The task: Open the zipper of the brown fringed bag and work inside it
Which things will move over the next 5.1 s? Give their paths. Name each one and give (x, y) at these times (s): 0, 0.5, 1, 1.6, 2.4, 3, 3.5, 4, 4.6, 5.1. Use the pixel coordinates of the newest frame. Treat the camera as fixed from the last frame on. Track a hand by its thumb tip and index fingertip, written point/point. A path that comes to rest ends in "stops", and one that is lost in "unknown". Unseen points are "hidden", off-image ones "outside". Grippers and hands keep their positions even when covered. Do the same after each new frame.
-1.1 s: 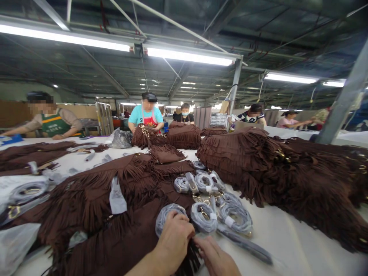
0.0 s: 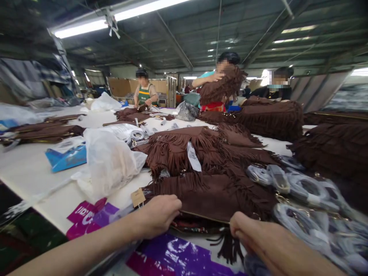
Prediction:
brown fringed bag with gold zipper: (200, 202) (207, 200) (206, 198) (208, 197) (206, 197) (202, 195) (202, 193) (203, 195) stops
left hand: (178, 211)/(177, 220) (173, 197)/(175, 204) (172, 203)/(178, 211) (170, 214)/(188, 211) (172, 198)/(179, 202) (175, 198)/(181, 197) (175, 198)/(182, 197) (179, 207)/(183, 203) (178, 210)/(186, 210) (173, 209)/(185, 211)
right hand: (238, 239)/(241, 251) (198, 209)/(201, 222) (188, 203)/(191, 216) (191, 199)/(193, 209) (191, 201)/(189, 209) (188, 200)/(190, 212) (189, 195)/(184, 206) (190, 203)/(192, 214) (190, 211)/(185, 216) (189, 212)/(184, 216)

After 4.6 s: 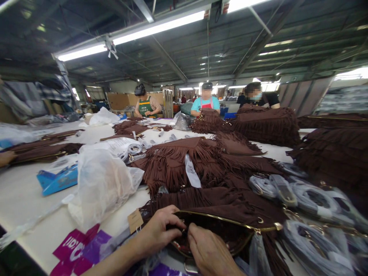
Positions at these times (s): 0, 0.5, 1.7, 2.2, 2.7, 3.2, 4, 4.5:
brown fringed bag with gold zipper: (206, 215) (207, 217) (213, 219) (211, 217) stops
left hand: (179, 235)/(188, 235) (174, 234)/(186, 236) (204, 263)/(204, 258) (202, 257)/(202, 252) (200, 250)/(200, 255) (199, 237)/(199, 234) (201, 246)/(200, 262) (201, 245)/(200, 261)
right hand: (193, 234)/(187, 241) (192, 236)/(186, 241) (206, 235)/(191, 228) (204, 235)/(202, 235) (203, 243)/(208, 238) (204, 235)/(204, 243) (201, 242)/(203, 250) (202, 242)/(204, 251)

